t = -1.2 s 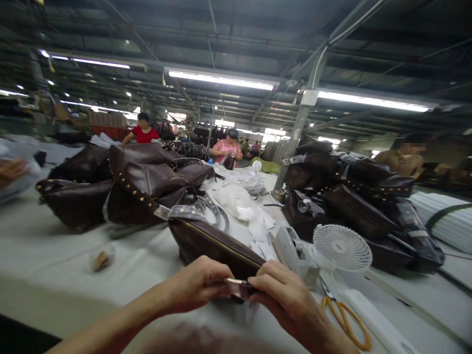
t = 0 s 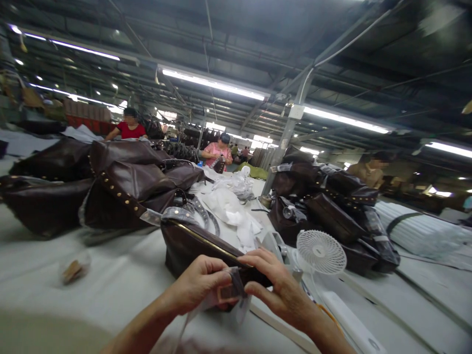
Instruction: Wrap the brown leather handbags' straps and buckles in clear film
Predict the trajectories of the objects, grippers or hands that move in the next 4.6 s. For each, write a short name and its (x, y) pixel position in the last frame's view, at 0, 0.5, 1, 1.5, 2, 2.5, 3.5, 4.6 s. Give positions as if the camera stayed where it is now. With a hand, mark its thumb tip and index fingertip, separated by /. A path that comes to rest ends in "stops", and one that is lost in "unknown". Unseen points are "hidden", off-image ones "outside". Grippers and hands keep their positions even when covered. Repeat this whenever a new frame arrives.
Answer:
brown leather handbag with gold zipper: (201, 252) (203, 253) (207, 257) (215, 266) (219, 283) (222, 292) (213, 299) (216, 294)
piece of clear film: (218, 295) (217, 293) (212, 296) (221, 291) (220, 285) (220, 290) (216, 291) (225, 277)
left hand: (237, 278)/(233, 287) (236, 280)/(233, 292) (237, 281)/(234, 294) (249, 282)/(238, 295) (255, 277)/(237, 289) (253, 280)/(236, 294) (249, 280)/(234, 291) (251, 273)/(251, 268)
right hand: (247, 284)/(240, 270) (253, 292)/(241, 271) (262, 306)/(260, 255) (269, 297)/(262, 269) (272, 301)/(267, 270) (266, 315)/(267, 267) (255, 308)/(250, 278) (256, 294)/(252, 271)

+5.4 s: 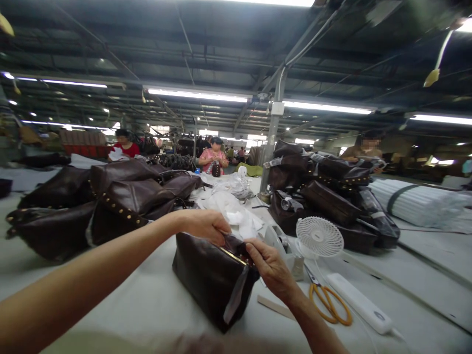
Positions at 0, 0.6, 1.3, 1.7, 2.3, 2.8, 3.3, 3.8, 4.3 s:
brown leather handbag with gold zipper: (214, 275) (212, 276) (212, 280) (214, 281) (216, 279) (214, 284) (208, 284) (210, 278) (208, 272)
piece of clear film: (230, 243) (231, 243) (228, 241) (229, 242) (231, 243) (206, 260) (206, 279) (212, 283) (224, 277)
left hand: (221, 245)/(224, 252) (222, 244)/(225, 249) (228, 247)/(236, 244) (228, 243)/(236, 242) (238, 240)/(236, 246) (228, 243)/(228, 249) (223, 274)/(225, 274) (226, 283)/(231, 283) (225, 280)/(230, 278)
right hand: (246, 245)/(236, 250) (244, 246)/(235, 245) (240, 245)/(238, 249) (240, 245)/(236, 249) (241, 243)/(237, 247) (240, 260)/(234, 259) (237, 286)/(237, 292) (237, 279)/(233, 277) (241, 276)/(236, 282)

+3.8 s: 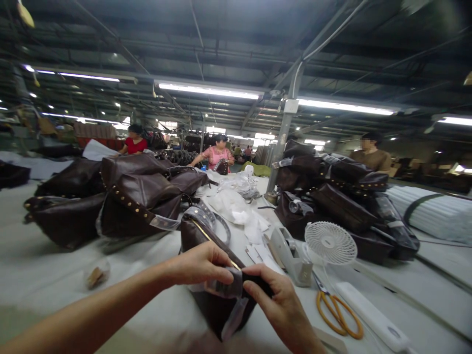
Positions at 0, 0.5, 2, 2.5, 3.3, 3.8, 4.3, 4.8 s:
brown leather handbag with gold zipper: (218, 278) (215, 272) (221, 282) (212, 272) (206, 265) (206, 262) (209, 273) (215, 277)
piece of clear film: (220, 284) (232, 278) (237, 248) (206, 231) (232, 237) (231, 232) (202, 239) (219, 277)
left hand: (235, 285)/(239, 285) (233, 282)/(239, 280) (240, 241)/(238, 240) (239, 250)/(246, 256) (234, 249)/(241, 256) (234, 251)/(240, 257) (240, 257)/(245, 265) (226, 260)/(231, 265)
right hand: (245, 282)/(241, 280) (250, 279)/(245, 285) (253, 254)/(242, 248) (254, 254)/(245, 251) (250, 256)/(241, 253) (248, 257)/(242, 256) (251, 256)/(244, 249) (256, 289)/(244, 279)

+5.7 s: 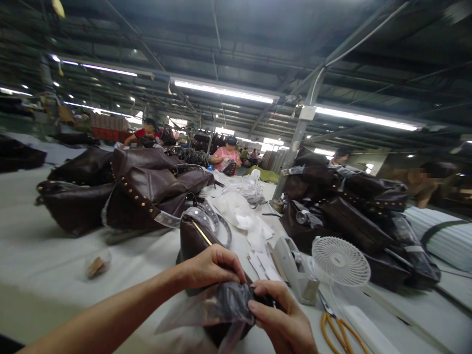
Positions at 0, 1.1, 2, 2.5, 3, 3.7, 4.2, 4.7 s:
brown leather handbag with gold zipper: (210, 272) (215, 271) (217, 273) (219, 268) (223, 270) (219, 269) (225, 277) (221, 276)
piece of clear film: (215, 307) (221, 333) (219, 328) (221, 328) (227, 340) (222, 337) (220, 316) (225, 305)
left hand: (246, 286)/(244, 285) (243, 311)/(234, 317) (247, 310)/(238, 298) (243, 303)/(235, 301) (239, 311)/(234, 312) (240, 302)/(235, 304) (241, 298)/(241, 285) (233, 291)/(238, 297)

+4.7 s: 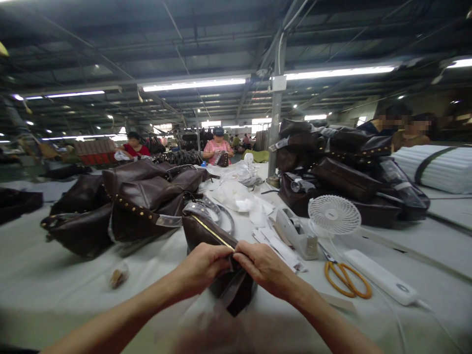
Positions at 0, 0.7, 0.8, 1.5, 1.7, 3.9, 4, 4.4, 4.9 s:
brown leather handbag with gold zipper: (218, 254) (219, 256) (219, 260) (216, 265) (217, 265) (201, 227) (203, 231) (209, 237) (218, 248)
piece of clear film: (225, 275) (218, 278) (218, 281) (220, 281) (230, 274) hidden hidden hidden (233, 255)
left hand: (229, 263)/(236, 267) (233, 263)/(233, 266) (233, 263)/(229, 268) (233, 266)/(233, 274) (235, 268)/(236, 279) unknown
right hand: (236, 254)/(237, 262) (244, 263)/(240, 260) (244, 262)/(239, 259) (248, 266)/(245, 271) (251, 268)/(249, 274) (242, 257)/(240, 262) unknown

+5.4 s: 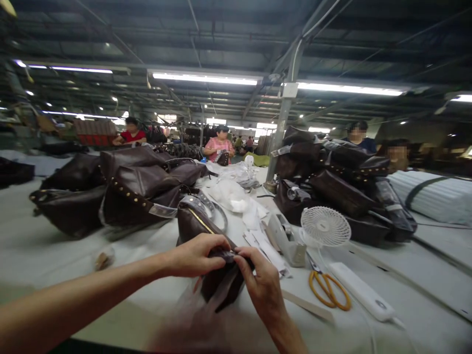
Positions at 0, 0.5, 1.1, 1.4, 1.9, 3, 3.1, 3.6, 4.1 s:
brown leather handbag with gold zipper: (210, 251) (207, 255) (207, 254) (209, 255) (206, 252) (205, 269) (205, 268) (199, 274) (195, 267)
piece of clear film: (215, 273) (218, 267) (228, 256) (233, 258) (199, 286) (219, 255) (219, 254) (212, 263) (222, 273)
left hand: (225, 265)/(232, 259) (224, 256)/(237, 250) (226, 261)/(237, 247) (235, 260)/(241, 242) (228, 253)/(221, 273) (244, 281)/(246, 265) (245, 281)/(249, 262) (236, 279)/(228, 264) (231, 280)/(232, 265)
right hand: (238, 258)/(235, 256) (238, 267)/(232, 253) (237, 258)/(237, 257) (237, 264)/(237, 247) (238, 262)/(235, 260) (232, 285)/(232, 256) (234, 284)/(233, 256) (233, 282)/(230, 260) (234, 289)/(231, 262)

